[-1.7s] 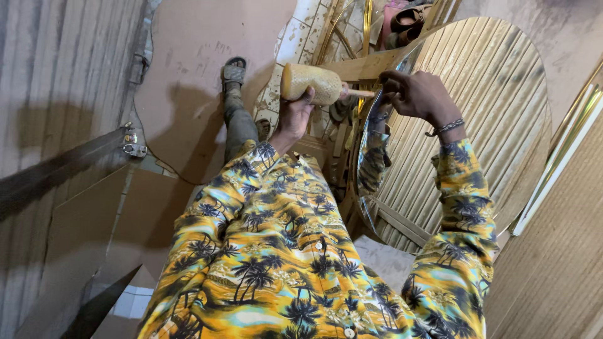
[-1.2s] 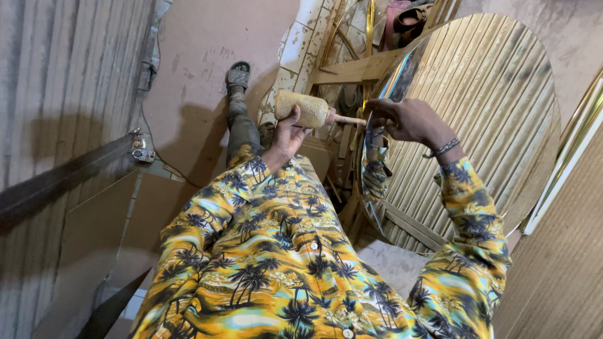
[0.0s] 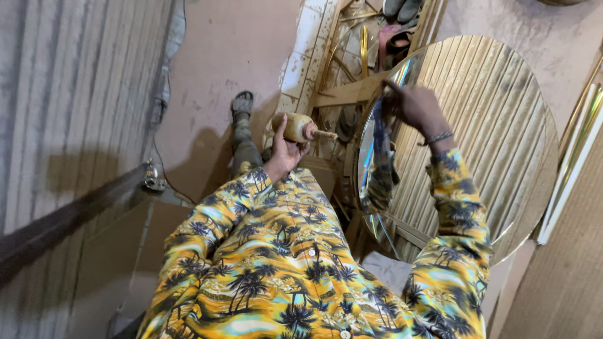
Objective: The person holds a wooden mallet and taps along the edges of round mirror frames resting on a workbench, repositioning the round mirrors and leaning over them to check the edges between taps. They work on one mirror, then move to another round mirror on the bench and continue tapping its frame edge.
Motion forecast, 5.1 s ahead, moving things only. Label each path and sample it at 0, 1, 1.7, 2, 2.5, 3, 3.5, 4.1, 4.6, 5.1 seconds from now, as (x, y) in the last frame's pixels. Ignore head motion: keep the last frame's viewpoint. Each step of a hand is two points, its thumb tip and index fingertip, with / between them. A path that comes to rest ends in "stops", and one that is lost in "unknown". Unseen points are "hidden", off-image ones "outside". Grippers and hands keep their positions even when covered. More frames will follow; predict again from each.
yellowish glue squeeze bottle with long nozzle: (297, 128) (371, 131) (450, 242) stops
round mirror with wooden backing: (456, 153) (456, 153) (461, 175) (457, 174) (460, 171) (446, 163) (439, 174) (458, 182) (455, 183) (444, 174)
left hand: (283, 113)/(304, 121) (346, 106)/(367, 132) (415, 78)/(398, 78) (422, 76)/(412, 70) (431, 68)/(427, 81) (336, 100)/(329, 98) (335, 140)/(328, 140) (407, 84)/(398, 80) (426, 97)/(415, 97) (335, 127)/(328, 129)
right hand: (390, 103)/(385, 81) (351, 153)/(396, 127) (363, 214)/(382, 241) (318, 241)/(324, 251) (356, 218)/(351, 213) (354, 254)/(357, 261) (392, 272)/(396, 278) (352, 268)/(352, 272) (331, 239)/(329, 243) (363, 281)/(361, 282)

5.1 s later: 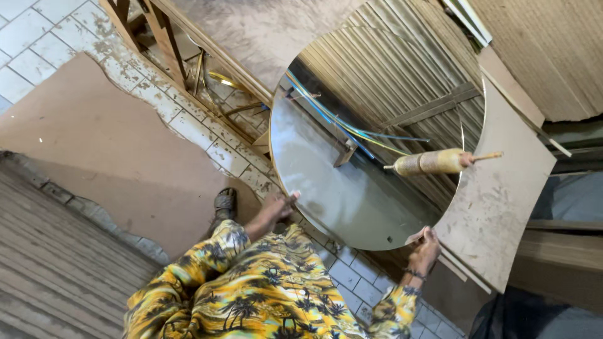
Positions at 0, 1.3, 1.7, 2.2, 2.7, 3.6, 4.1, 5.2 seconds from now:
yellowish glue squeeze bottle with long nozzle: (445, 161) (472, 134) (312, 187) (276, 211) (274, 198) (299, 231) (312, 239) (343, 255)
left hand: (297, 193)/(294, 192) (308, 178)/(289, 165) (325, 206)/(293, 181) (289, 203)/(260, 189) (293, 185)/(280, 175) (308, 209)/(295, 204) (314, 216)/(304, 210) (336, 229)/(329, 217)
right hand: (429, 222)/(429, 225) (450, 115)/(496, 104) (333, 177)/(322, 157) (327, 171)/(317, 154) (333, 148)/(314, 129) (352, 153)/(325, 145) (349, 162)/(323, 158) (377, 183)/(346, 183)

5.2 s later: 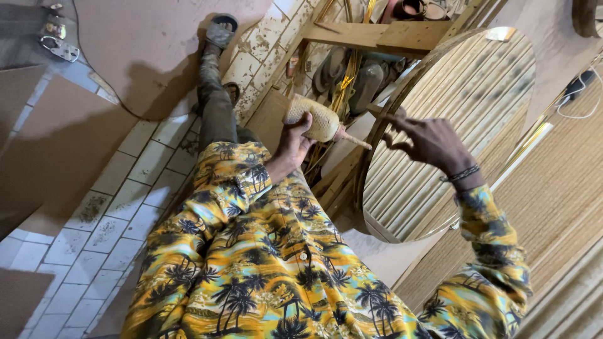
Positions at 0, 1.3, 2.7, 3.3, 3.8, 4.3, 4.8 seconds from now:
yellowish glue squeeze bottle with long nozzle: (315, 120) (318, 102) (413, 32) (396, 43) (370, 55) (353, 63) (333, 82)
left hand: (309, 117)/(310, 110) (310, 84)/(312, 95) (416, 47)/(405, 24) (397, 51)/(391, 39) (372, 59)/(366, 49) (356, 66)/(353, 59) (334, 83)/(331, 78)
right hand: (392, 150)/(385, 115) (439, 81)/(436, 52) (445, 93)/(466, 59) (447, 108)/(445, 81) (442, 110)/(435, 85) (436, 113)/(424, 85) (428, 117)/(414, 88)

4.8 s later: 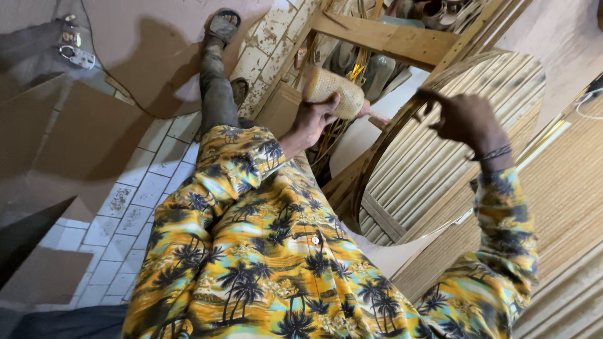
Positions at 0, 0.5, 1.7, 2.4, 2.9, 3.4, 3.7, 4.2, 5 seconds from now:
yellowish glue squeeze bottle with long nozzle: (336, 94) (319, 120) (320, 114) (348, 91) (333, 100) (323, 114) (313, 109) (316, 103) (318, 121)
left hand: (337, 97)/(334, 89) (318, 116)/(317, 109) (320, 113)/(316, 96) (353, 100)/(346, 79) (334, 100)/(333, 89) (322, 108)/(326, 101) (309, 97)/(311, 94) (309, 83)/(305, 84) (296, 79)/(314, 85)
right hand: (432, 130)/(419, 98) (416, 140)/(398, 111) (417, 125)/(420, 94) (456, 111)/(438, 91) (430, 127)/(412, 104) (431, 124)/(416, 91) (407, 158)/(384, 135) (441, 117)/(425, 89) (384, 102)/(393, 96)

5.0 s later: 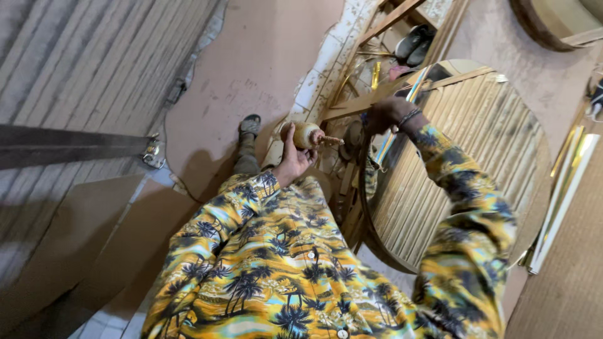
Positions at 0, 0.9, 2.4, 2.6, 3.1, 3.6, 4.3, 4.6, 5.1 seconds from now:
yellowish glue squeeze bottle with long nozzle: (304, 136) (326, 132) (473, 232) stops
round mirror with wooden backing: (456, 167) (456, 167) (442, 186) (429, 179) (437, 188) (451, 201) (448, 206) (438, 190) (445, 194)
left hand: (290, 120)/(309, 131) (310, 113)/(334, 129) (362, 118)/(365, 118) (335, 139)/(327, 141) (341, 194)/(331, 197) (404, 111)/(400, 114) (428, 118)/(418, 122) (369, 118)/(361, 117) (354, 147)/(352, 147)
right hand: (368, 131)/(377, 127) (401, 134)/(382, 117) (357, 253)/(352, 263) (359, 273)/(359, 290) (421, 302)/(424, 312) (386, 286)/(386, 302) (342, 247)/(345, 262) (341, 263)/(343, 282) (379, 283)/(379, 299)

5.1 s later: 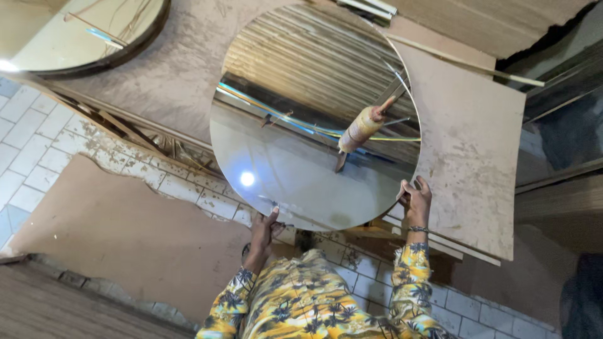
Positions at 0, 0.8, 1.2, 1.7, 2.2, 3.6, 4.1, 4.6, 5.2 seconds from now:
yellowish glue squeeze bottle with long nozzle: (367, 121) (367, 121) (367, 121) (367, 121) (311, 143) (220, 218) (230, 233) (247, 249) (273, 258)
round mirror with wooden backing: (315, 117) (314, 120) (315, 127) (315, 123) (286, 127) stops
left hand: (276, 209)/(275, 206) (278, 209)/(279, 207) (279, 212)/(274, 211) (279, 211)/(277, 204) (285, 209)/(280, 203) (239, 207)/(237, 201) (244, 219)/(243, 215) (255, 233)/(250, 229) (272, 243)/(269, 234)
right hand: (403, 179)/(417, 172) (419, 182)/(410, 179) (401, 207)/(392, 201) (410, 196)/(437, 187) (314, 145)/(314, 112) (268, 167)/(245, 158) (276, 164)/(246, 164) (279, 173)/(248, 180) (288, 188)/(261, 198)

